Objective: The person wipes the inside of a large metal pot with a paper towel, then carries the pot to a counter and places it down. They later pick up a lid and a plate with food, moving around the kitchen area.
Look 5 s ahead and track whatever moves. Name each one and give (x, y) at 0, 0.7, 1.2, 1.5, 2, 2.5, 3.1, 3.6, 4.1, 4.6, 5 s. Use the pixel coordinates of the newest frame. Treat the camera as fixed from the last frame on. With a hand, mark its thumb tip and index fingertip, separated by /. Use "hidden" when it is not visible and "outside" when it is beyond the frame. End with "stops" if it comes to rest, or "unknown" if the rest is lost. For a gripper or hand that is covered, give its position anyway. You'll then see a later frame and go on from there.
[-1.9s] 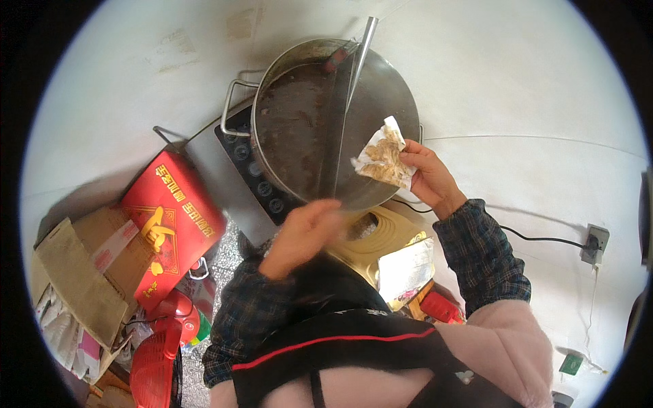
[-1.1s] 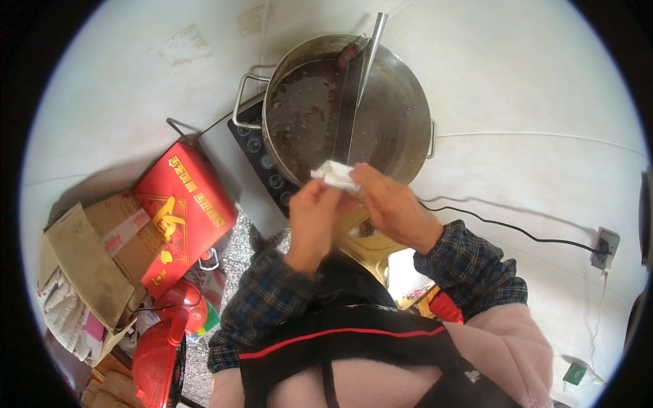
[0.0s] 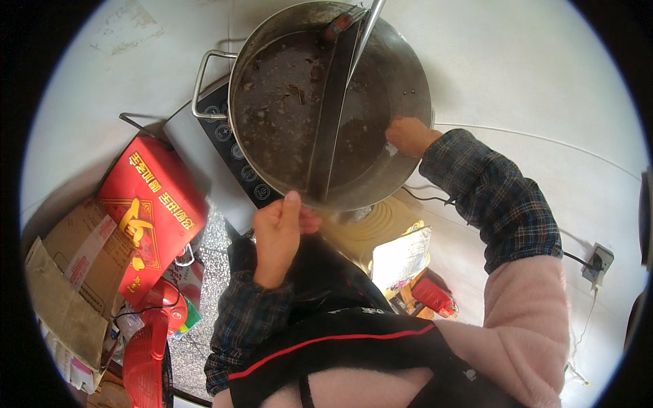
stained white paper towel: (392, 148) (338, 201) (346, 203) (388, 189) (367, 179) (358, 183) (353, 168) (292, 36) (249, 54) (277, 35) (265, 37)
left hand: (294, 191)/(309, 209) (294, 190)/(307, 209) (297, 189)/(308, 208) (297, 190)/(309, 210) (296, 190)/(308, 209) (298, 192)/(310, 209) (295, 195)/(305, 214) (286, 195)/(295, 213) stops
right hand: (396, 141)/(396, 140) (361, 197)/(341, 197) (347, 205)/(362, 197) (389, 188)/(396, 177) (371, 179)/(372, 172) (362, 181)/(361, 179) (353, 171)/(347, 169) (297, 32)/(302, 32) (251, 50)/(257, 46) (279, 37)/(284, 31) (268, 34)/(275, 27)

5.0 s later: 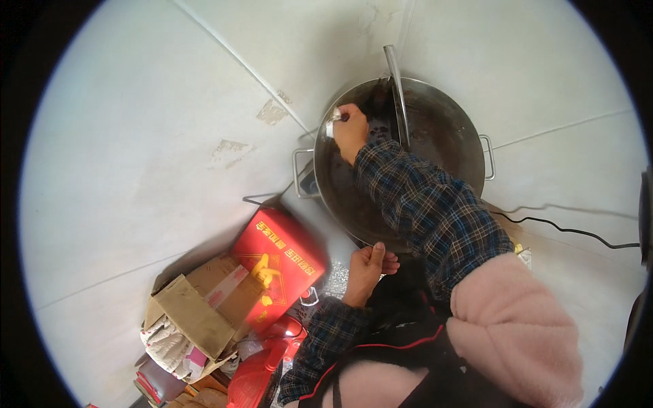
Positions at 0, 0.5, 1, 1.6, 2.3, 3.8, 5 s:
stained white paper towel: (333, 122) (353, 132) (327, 148) (363, 232) (362, 234) (428, 188) (417, 90)
left hand: (380, 241)/(390, 255) (379, 240)/(388, 254) (379, 241)/(388, 255) (376, 248)/(388, 260) (351, 253)/(353, 244) (356, 246)/(363, 234) (352, 256)/(355, 242)
right hand: (334, 120)/(336, 112) (351, 135)/(349, 125) (325, 150)/(328, 144) (365, 224)/(359, 222) (363, 233)/(355, 228) (432, 188)/(433, 185) (412, 100)/(414, 96)

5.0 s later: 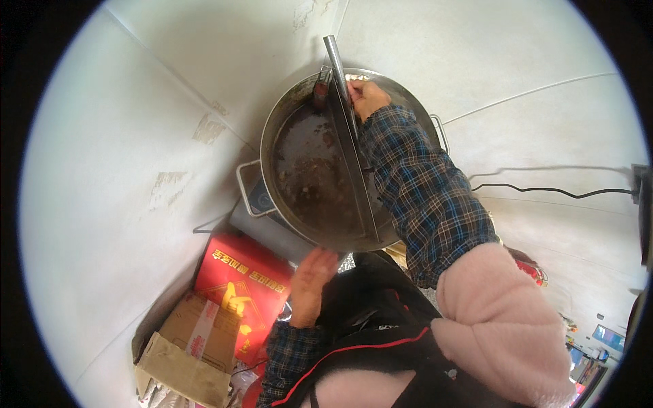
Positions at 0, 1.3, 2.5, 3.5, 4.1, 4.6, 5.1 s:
stained white paper towel: (356, 80) (397, 98) (395, 97) (401, 90) hidden hidden (420, 188)
left hand: (323, 266)/(321, 249) (327, 269)/(323, 251) (357, 245)/(362, 248) (352, 242)/(360, 255) stops
right hand: (351, 90)/(353, 86) (402, 101)/(396, 90) (409, 105)/(408, 101) (412, 89)/(402, 85) (411, 109)/(412, 108) (421, 135)/(421, 132) (424, 184)/(420, 185)

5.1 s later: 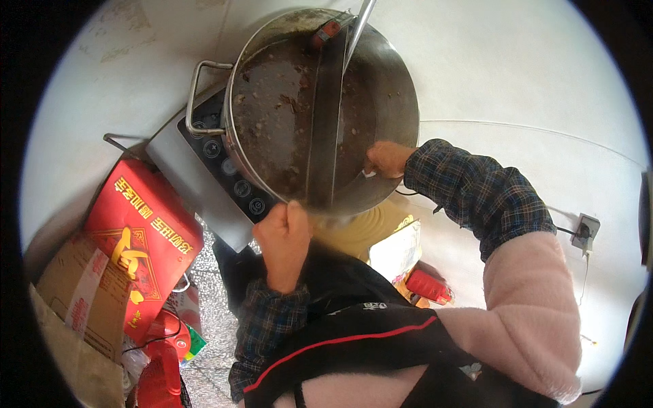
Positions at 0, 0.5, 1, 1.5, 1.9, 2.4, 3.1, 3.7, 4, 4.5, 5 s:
stained white paper towel: (369, 172) (345, 210) (347, 208) (293, 46) (294, 39) (301, 17) (360, 76) (351, 64) (351, 68) (301, 44) (301, 45)
small red utensil with metal clip: (328, 33) (328, 33) (328, 33) (328, 33) (328, 33) (328, 33) (333, 21) (337, 20) (339, 22) (278, 30) (268, 28)
left hand: (294, 203)/(302, 218) (291, 200)/(300, 217) (287, 200)/(297, 218) (289, 202)/(296, 220) (292, 202)/(295, 222) (289, 209)/(290, 227) (335, 21)/(328, 7) (333, 17)/(336, 10) (332, 16)/(338, 12) (274, 27)/(281, 12) (261, 32)/(268, 17)
right hand: (375, 170)/(370, 169) (360, 202)/(348, 199) (358, 207)/(348, 204) (295, 46)/(295, 45) (283, 56)/(289, 52) (308, 20)/(312, 20) (371, 78)/(363, 73) (357, 66)/(352, 65) (356, 69)/(351, 68) (303, 41)/(303, 41) (289, 57)/(290, 57)

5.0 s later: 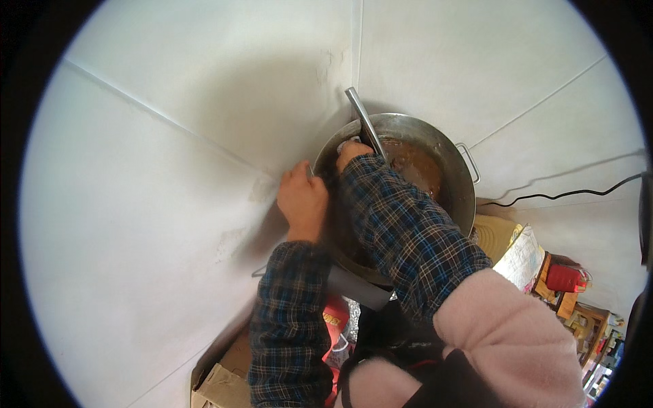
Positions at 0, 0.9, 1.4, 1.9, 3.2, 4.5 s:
stained white paper towel: (347, 144) (344, 151) (340, 146) (328, 156) (350, 132) (352, 134)
right hand: (345, 160)/(347, 157) (342, 149)/(340, 141) (343, 145)/(348, 143) (332, 147)/(336, 146) (358, 129)/(357, 130) (346, 153)/(347, 154)

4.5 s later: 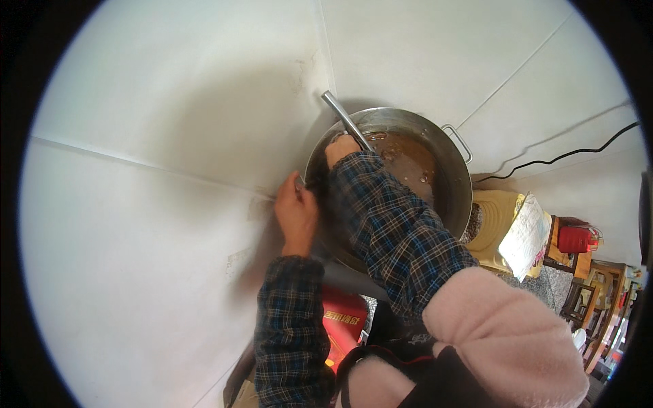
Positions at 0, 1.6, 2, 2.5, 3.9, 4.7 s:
stained white paper towel: (338, 136) (402, 127) (362, 119) hidden (371, 139) (352, 141)
small red utensil with metal clip: (302, 184) hidden (314, 178) (314, 178) hidden hidden
left hand: (301, 185)/(295, 172) (305, 172)/(294, 155) (352, 208)/(348, 194) (370, 245)/(365, 233) (333, 109)/(326, 89) (338, 118)/(332, 100)
right hand: (336, 156)/(336, 155) (404, 127)/(399, 121) (377, 134)/(367, 129) (376, 141)/(374, 137) (374, 139)/(372, 132) (365, 149)/(357, 145)

